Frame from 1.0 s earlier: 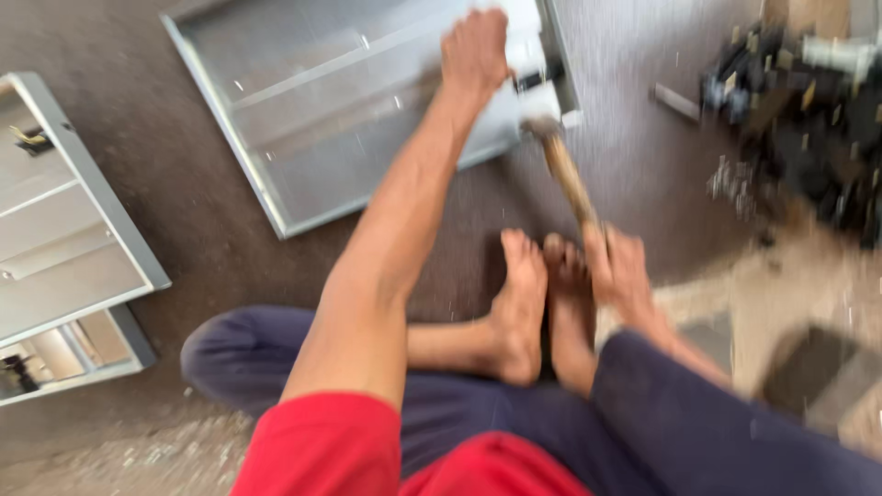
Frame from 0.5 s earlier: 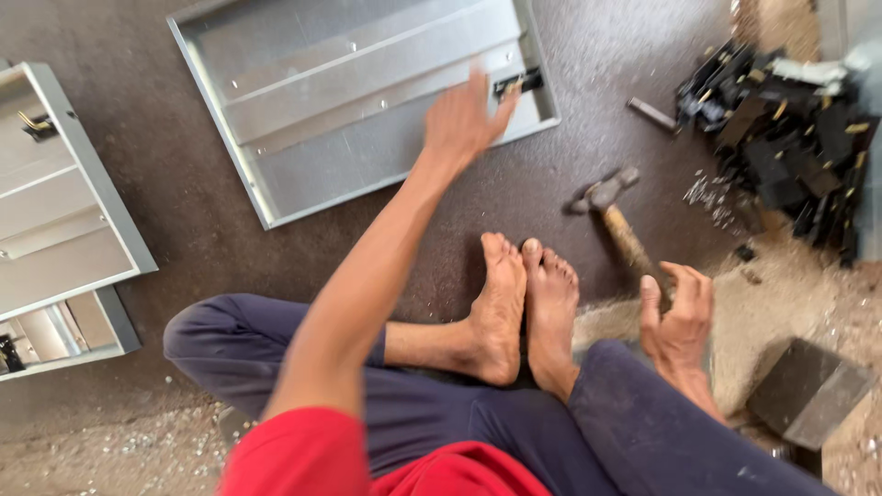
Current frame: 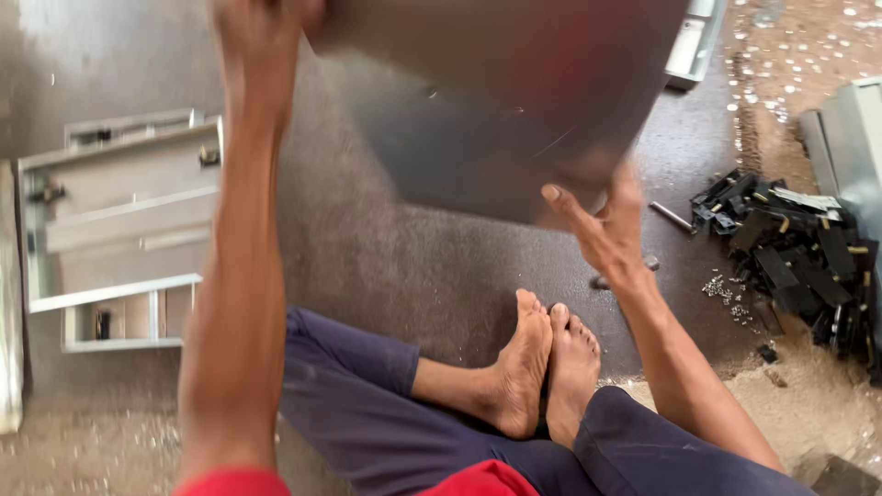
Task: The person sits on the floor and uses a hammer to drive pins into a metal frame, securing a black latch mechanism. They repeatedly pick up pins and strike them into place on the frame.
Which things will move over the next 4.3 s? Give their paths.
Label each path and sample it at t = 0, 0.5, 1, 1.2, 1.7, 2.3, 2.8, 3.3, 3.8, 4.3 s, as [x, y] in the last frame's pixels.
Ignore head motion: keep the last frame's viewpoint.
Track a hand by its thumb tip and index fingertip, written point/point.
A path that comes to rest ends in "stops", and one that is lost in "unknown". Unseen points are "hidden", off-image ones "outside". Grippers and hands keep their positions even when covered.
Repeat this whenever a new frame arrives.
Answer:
wooden-handled hammer: [623, 276] [623, 276] [623, 276] [623, 276] [623, 276] [623, 276] [623, 276] [623, 276] [623, 258] [586, 137]
metal frame panel: [496, 96] [420, 183] stops
black latch with brass pin: hidden hidden [782, 153] [666, 171] [490, 148] [516, 138] [520, 138] [531, 126] [534, 139] [535, 130]
left hand: [310, 20]/outside [454, 264]/[442, 255] [491, 274]/[485, 258] [582, 212]/[570, 167] [478, 145]/[481, 132] [503, 142]/[508, 132] [512, 141]/[508, 126] [519, 136]/[517, 123] [527, 142]/[515, 133] [528, 136]/[517, 131]
right hand: [556, 184]/[598, 144] [604, 200]/[601, 192] [791, 161]/[784, 165] [710, 175]/[696, 177] [710, 256]/[714, 256] [593, 149]/[597, 146] [535, 135]/[550, 144] [545, 142]/[558, 137] [624, 289]/[636, 293] [601, 201]/[600, 221]

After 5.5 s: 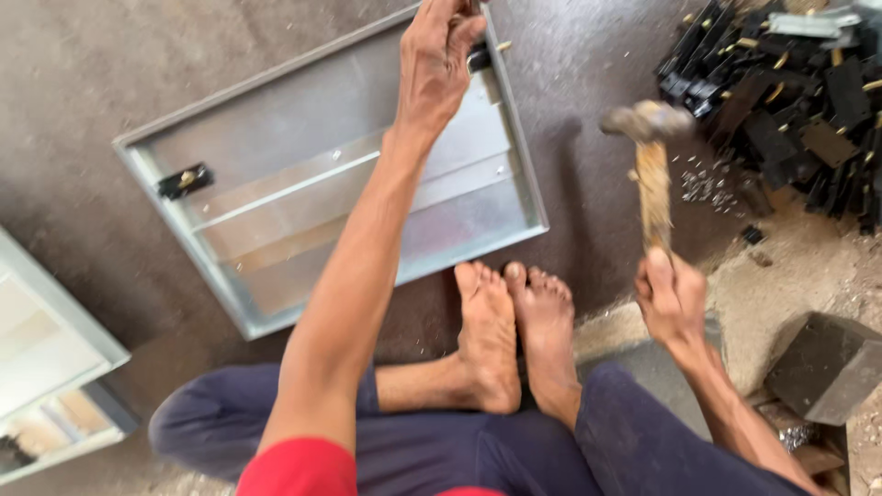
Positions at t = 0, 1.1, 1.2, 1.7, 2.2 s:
wooden-handled hammer: [653, 186] [662, 143] [681, 207] [823, 307] [654, 190]
thin steel punch rod: [469, 11] [477, 10] [534, 73] [626, 185] [626, 185]
short dark metal cylinder: [755, 197] [755, 197] [736, 186] [624, 117] [468, 22]
left hand: [488, 25]/[482, 6] [489, 48]/[496, 37] [529, 82]/[536, 64] [757, 210]/[752, 201] [480, 40]/[486, 21]
right hand: [658, 254]/[643, 280] [667, 229]/[656, 264] [688, 280]/[675, 311] [785, 362]/[741, 371] [656, 266]/[641, 292]

